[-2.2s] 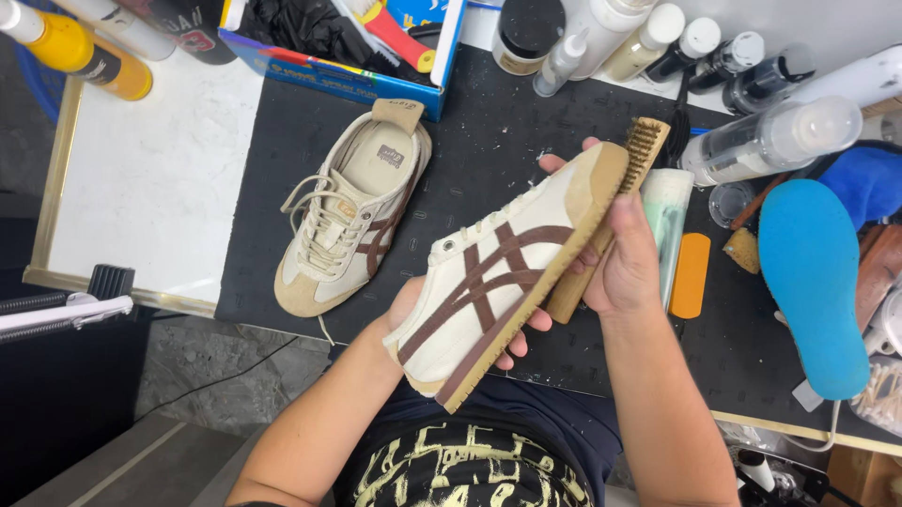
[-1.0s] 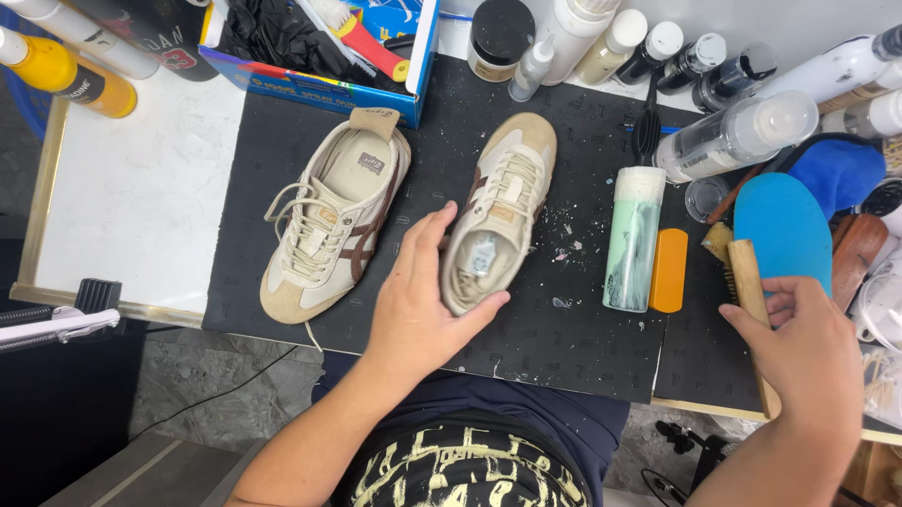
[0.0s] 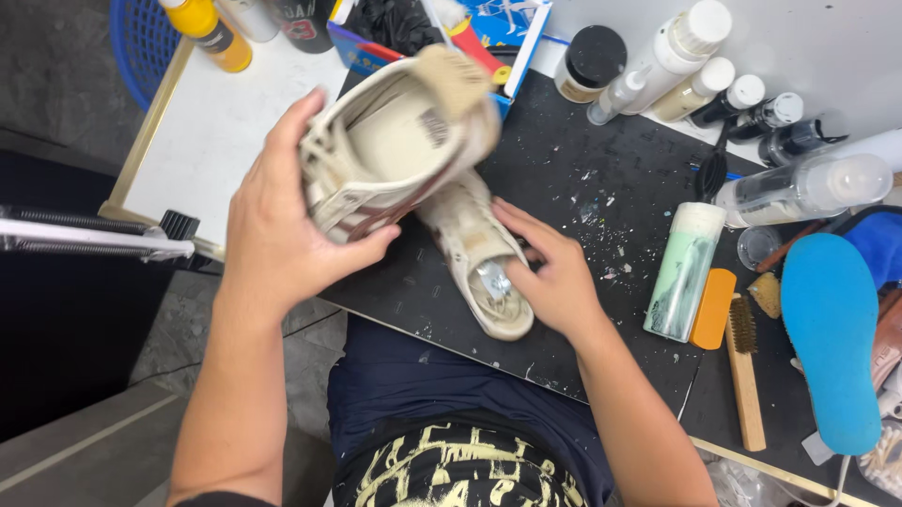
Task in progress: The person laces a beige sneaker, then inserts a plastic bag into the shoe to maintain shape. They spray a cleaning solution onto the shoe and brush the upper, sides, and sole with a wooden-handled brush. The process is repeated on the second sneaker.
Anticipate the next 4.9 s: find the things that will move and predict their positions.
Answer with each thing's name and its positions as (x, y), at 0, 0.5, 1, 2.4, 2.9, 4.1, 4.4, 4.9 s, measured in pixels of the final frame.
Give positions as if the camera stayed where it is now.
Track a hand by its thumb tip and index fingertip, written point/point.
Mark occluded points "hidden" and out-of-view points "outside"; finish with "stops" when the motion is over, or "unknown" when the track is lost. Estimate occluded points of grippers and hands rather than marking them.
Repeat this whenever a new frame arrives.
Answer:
beige sneaker with brown stripes: (472, 246) (372, 225) stops
beige sneaker with brown stripes: (395, 152) (641, 221) (598, 240) (552, 241) (521, 246) stops
clear inflatable plastic bag: hidden hidden hidden hidden outside (580, 245) (624, 250) (663, 267)
left hand: (395, 234)/(321, 93) (594, 270)/(660, 134) (474, 280)/(520, 202) (545, 287)/(568, 209) (567, 303)/(591, 236) (583, 301)/(558, 284) (606, 353)/(579, 300) (597, 328)/(604, 308)
right hand: (506, 263)/(495, 209) (670, 280)/(701, 217) (659, 249)/(666, 231) outside outside (575, 332)/(574, 307) (592, 320)/(605, 318) (613, 328)/(621, 317)

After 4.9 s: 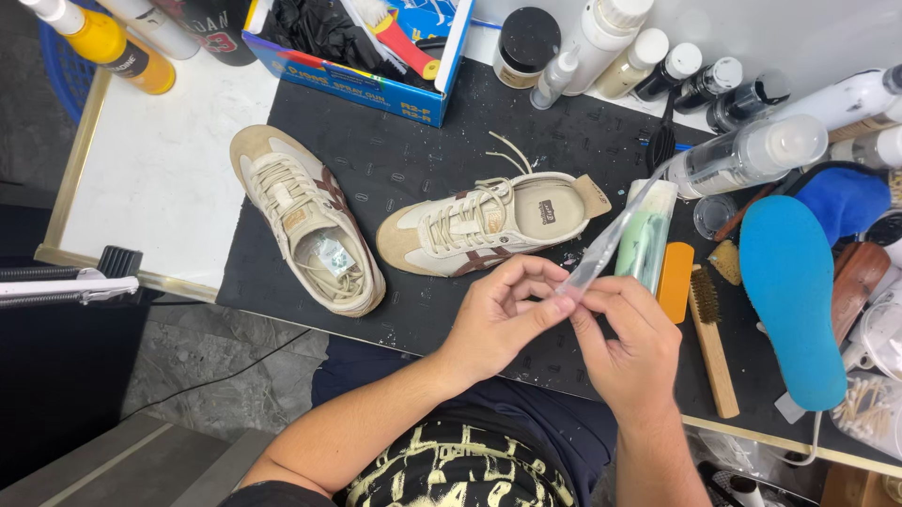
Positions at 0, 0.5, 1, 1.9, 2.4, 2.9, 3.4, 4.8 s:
clear inflatable plastic bag: (613, 237) (625, 251) (607, 239) (590, 187) (581, 187) (593, 197) (588, 188) (621, 224)
mint-green hand air pump: (645, 232) (645, 232) (645, 232) (634, 240) (622, 361) (539, 399) (532, 408) (536, 413)
left hand: (555, 304)/(562, 283) (558, 313)/(562, 293) (563, 328)/(546, 283) (559, 257)/(564, 246) (566, 234)/(572, 219) (584, 248)/(592, 233) (579, 270)/(583, 258) (594, 299)/(599, 290)
right hand: (570, 303)/(577, 291) (587, 317)/(578, 303) (583, 309)/(585, 298) (623, 238)/(677, 193) (632, 377)/(672, 303) (570, 381)/(556, 338) (595, 287)/(591, 268) (611, 289)/(615, 292)

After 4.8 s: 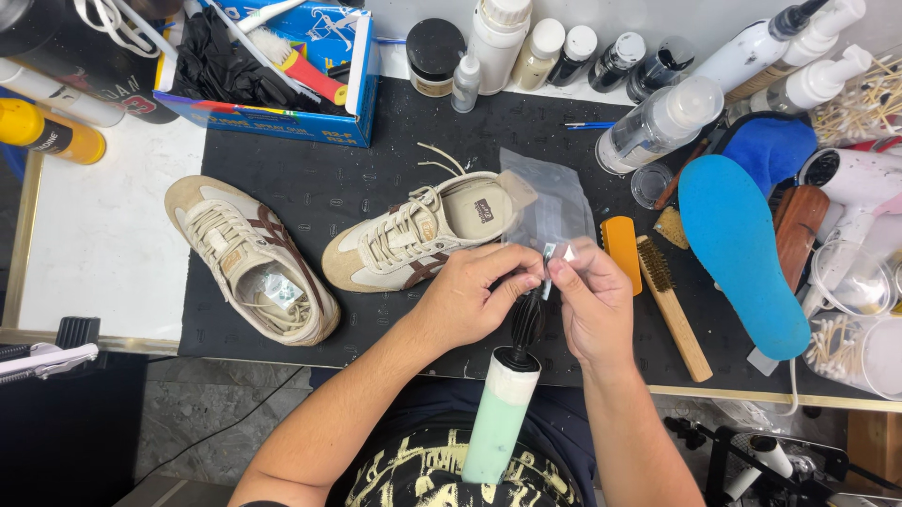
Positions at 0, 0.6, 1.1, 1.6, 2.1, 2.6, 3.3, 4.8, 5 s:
clear inflatable plastic bag: (550, 204) (566, 210) (770, 234) (758, 241) (798, 237) (748, 235) (732, 247) (621, 225) (623, 231)
mint-green hand air pump: (505, 401) (512, 398) (533, 323) (505, 296) (478, 296) (507, 295) (521, 315) (469, 334) (453, 327)
left hand: (534, 281)/(537, 271) (544, 301)/(550, 270) (491, 371)/(498, 309) (467, 342)/(458, 285) (460, 335)/(450, 276) (474, 338)/(465, 282) (496, 354)/(484, 301) (513, 334)/(486, 301) (509, 325)/(483, 305)
right hand: (557, 268)/(561, 270) (567, 246)/(527, 254) (744, 214)/(715, 257) (710, 222)/(675, 276) (730, 205)/(699, 257) (712, 213)/(678, 262) (678, 228)/(646, 269) (604, 282)/(600, 201) (651, 244)/(636, 192)

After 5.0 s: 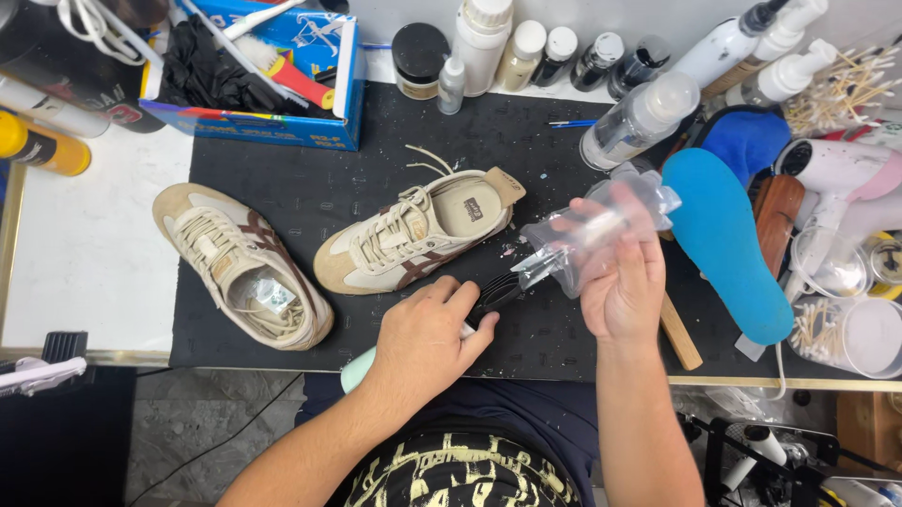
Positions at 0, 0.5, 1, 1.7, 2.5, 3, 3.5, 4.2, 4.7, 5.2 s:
beige sneaker with brown stripes: (413, 235) (413, 235) (413, 235) (414, 234) (408, 248) (394, 238) (401, 238) (402, 237) (421, 236) (432, 238)
clear inflatable plastic bag: (603, 225) (623, 221) (741, 224) (464, 203) (457, 222) (446, 216) (454, 218) (455, 216) (449, 221) hidden
mint-green hand air pump: (440, 324) (449, 324) (479, 299) (486, 314) stops
left hand: (494, 320)/(468, 301) (507, 311)/(481, 302) (553, 296)/(528, 243) (410, 243)/(425, 213) (420, 223)/(426, 214) (410, 289)/(334, 207) (419, 285)/(325, 211) (419, 281)/(323, 207) (446, 182)/(412, 127) (452, 200)/(457, 161)
right hand: (630, 236)/(615, 187) (634, 230)/(633, 193) (736, 243)/(767, 195) (456, 223)/(482, 174) (436, 245)/(440, 227) (419, 228)/(437, 230) (418, 227)/(445, 229) (435, 219)/(447, 221) (485, 191)/(481, 164) (488, 188)/(480, 168)

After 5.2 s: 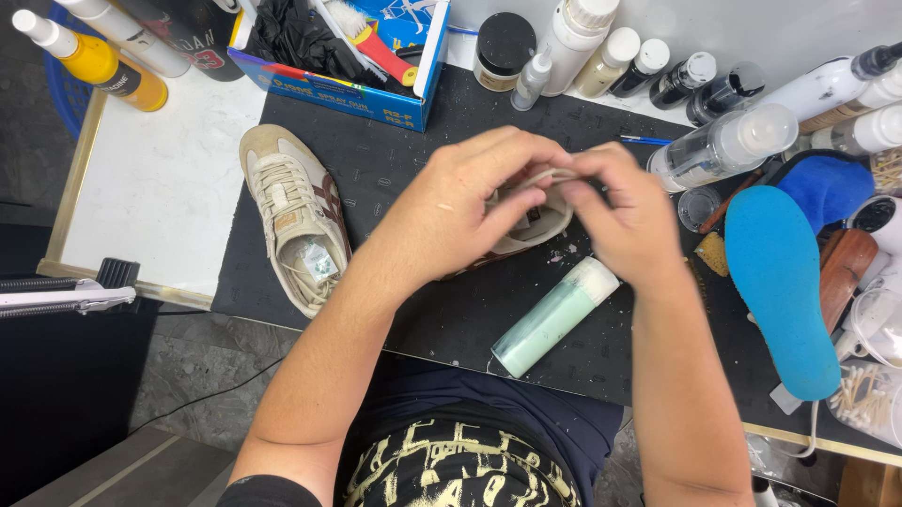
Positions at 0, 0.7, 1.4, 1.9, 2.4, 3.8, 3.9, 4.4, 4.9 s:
beige sneaker with brown stripes: (505, 232) (482, 229) (481, 226) (466, 228) (487, 226) (498, 181) stops
left hand: (541, 196)/(558, 158) (525, 192)/(533, 175) (539, 238)/(523, 227) (298, 291)/(293, 269) (382, 303)/(366, 284) (396, 259)/(392, 258) (393, 259)/(390, 256) (393, 262)/(380, 247) (410, 298)/(408, 282)
right hand: (564, 191)/(560, 170) (562, 240)/(558, 225) (570, 214)/(571, 185) (578, 204)/(569, 180) (557, 240)/(568, 216) (481, 268)/(493, 234) (421, 302)/(434, 243) (399, 293)/(406, 232) (486, 263)/(483, 239)

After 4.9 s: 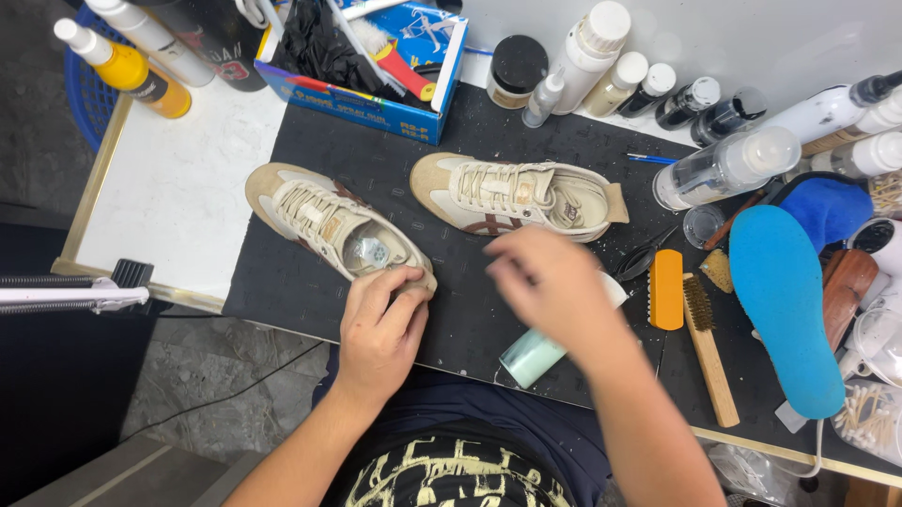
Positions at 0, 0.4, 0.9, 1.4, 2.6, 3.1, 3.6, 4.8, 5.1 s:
beige sneaker with brown stripes: (335, 227) (336, 223) (363, 242) (396, 236) (504, 208) (501, 205) (503, 213) (509, 235) (506, 231)
beige sneaker with brown stripes: (512, 194) (513, 195) (568, 218) stops
wooden-handled brush: (709, 351) (709, 351) (709, 351) (709, 351) (709, 351) (758, 342) (586, 271) (571, 265) (537, 300)
left hand: (425, 303)/(425, 288) (429, 289)/(410, 294) (447, 323)/(419, 288) (318, 239)/(293, 191) (489, 256)/(465, 180) (462, 272)/(468, 173) (456, 285)/(478, 177) (454, 305)/(490, 200) (447, 303)/(479, 196)
right hand: (500, 272)/(497, 249) (622, 225)/(597, 205) (575, 276)/(573, 223) (473, 307)/(488, 282) (701, 355)/(717, 340) (756, 354)/(772, 334) (580, 286)/(553, 261) (571, 275)/(565, 259) (548, 300)/(550, 295)

